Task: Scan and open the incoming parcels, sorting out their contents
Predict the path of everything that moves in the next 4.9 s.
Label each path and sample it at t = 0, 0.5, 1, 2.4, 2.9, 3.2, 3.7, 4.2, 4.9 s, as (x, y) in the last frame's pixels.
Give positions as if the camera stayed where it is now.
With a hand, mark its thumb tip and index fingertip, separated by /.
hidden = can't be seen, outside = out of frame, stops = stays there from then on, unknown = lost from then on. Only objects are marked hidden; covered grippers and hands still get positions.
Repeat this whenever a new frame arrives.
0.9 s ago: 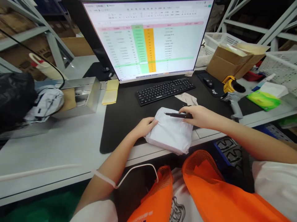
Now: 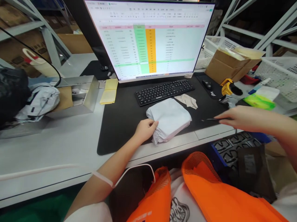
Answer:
white plastic mailer bag: (169, 120) (168, 124) (175, 141) (170, 149) (170, 151) (171, 143) (177, 140) stops
black utility knife: (213, 120) (185, 107) (169, 120) (204, 115) stops
pale glossy product box: hidden hidden hidden (169, 139) (165, 132) (172, 123) (163, 99) (160, 100) (159, 101)
grey barcode scanner: (231, 102) (231, 102) (231, 102) (231, 102) (231, 102) (231, 102) (231, 102) (223, 109) (208, 122)
left hand: (156, 121)/(151, 128) (149, 111)/(146, 115) (160, 140)/(155, 143) (152, 159)/(145, 164) (153, 145)/(141, 126) (160, 129)/(162, 112) (157, 105)/(150, 105) (158, 112)/(151, 109) (157, 113)/(149, 110)
right hand: (215, 122)/(211, 121) (192, 110)/(183, 106) (178, 124)/(171, 122) (191, 140)/(196, 141) (190, 140)/(190, 136) (189, 133)/(188, 132) (200, 122)/(197, 120) unknown

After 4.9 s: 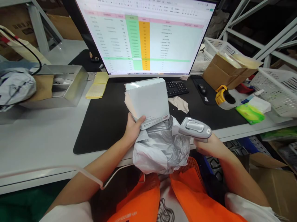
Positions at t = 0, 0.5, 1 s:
pale glossy product box: (148, 102) (141, 101) (129, 96)
grey barcode scanner: (195, 130) (218, 108) (218, 115)
left hand: (144, 116)/(137, 110) (137, 111)/(133, 110) (125, 106)/(121, 105)
right hand: (193, 141)/(191, 135) (210, 113)/(212, 112) (171, 98)/(172, 94)

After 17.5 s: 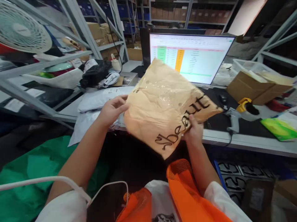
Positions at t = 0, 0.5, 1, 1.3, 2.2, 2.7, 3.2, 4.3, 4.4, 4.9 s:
black utility knife: hidden (207, 118) (207, 118) (207, 118) (207, 118) (207, 118) (203, 112) (218, 100) (209, 95) (200, 92)
grey barcode scanner: (233, 120) (233, 120) (233, 116) (243, 111) (226, 114) stops
tan mailer with black lettering: (167, 108) (163, 112) (166, 106) (173, 100) (166, 114) (164, 117) (167, 111) (183, 96) (186, 100) (184, 104)
left hand: (131, 106)/(127, 108) (148, 112)/(144, 108) (151, 100)/(149, 96) (155, 92)/(154, 89) (149, 94)/(147, 98) (151, 98)/(149, 101) (159, 103)/(157, 105) (159, 71)/(159, 73) (163, 75)/(163, 77) (180, 89)/(173, 93)
right hand: (191, 115)/(193, 110) (182, 136)/(177, 130) (228, 121)/(233, 121) (231, 117)/(233, 115) (224, 114)/(227, 117) (194, 96)/(196, 95) (201, 114)/(206, 115) (214, 110)/(210, 102) (207, 106)/(202, 98) (208, 100)/(204, 94)

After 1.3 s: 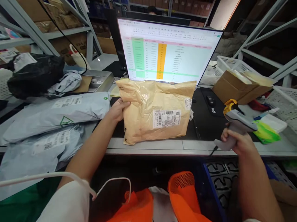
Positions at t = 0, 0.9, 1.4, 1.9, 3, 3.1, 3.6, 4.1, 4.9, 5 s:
black utility knife: (196, 128) (196, 128) (196, 128) (192, 122) (221, 144) (209, 144) (191, 127) (217, 119) (219, 123) (220, 124)
grey barcode scanner: (237, 125) (215, 121) stops
tan mailer with black lettering: (157, 111) (150, 127) (149, 130) (150, 125) (167, 113) (171, 118) (169, 127) (169, 119) (162, 129) (163, 120)
left hand: (132, 104)/(131, 99) (126, 103)/(124, 108) (129, 108)/(129, 111) (139, 117)/(137, 117) (126, 82)/(129, 83) (134, 88)/(137, 89) (161, 109)/(153, 112) (168, 99)/(161, 99) (169, 117)/(157, 118) (164, 106)/(153, 109)
right hand: (223, 130)/(224, 126) (213, 121)/(216, 123) (181, 100)/(183, 98) (190, 122)/(195, 122) (208, 135)/(201, 121) (200, 132)/(192, 118) (199, 120)/(193, 110) (216, 117)/(214, 115) (188, 122)/(183, 119) (203, 120)/(200, 116)

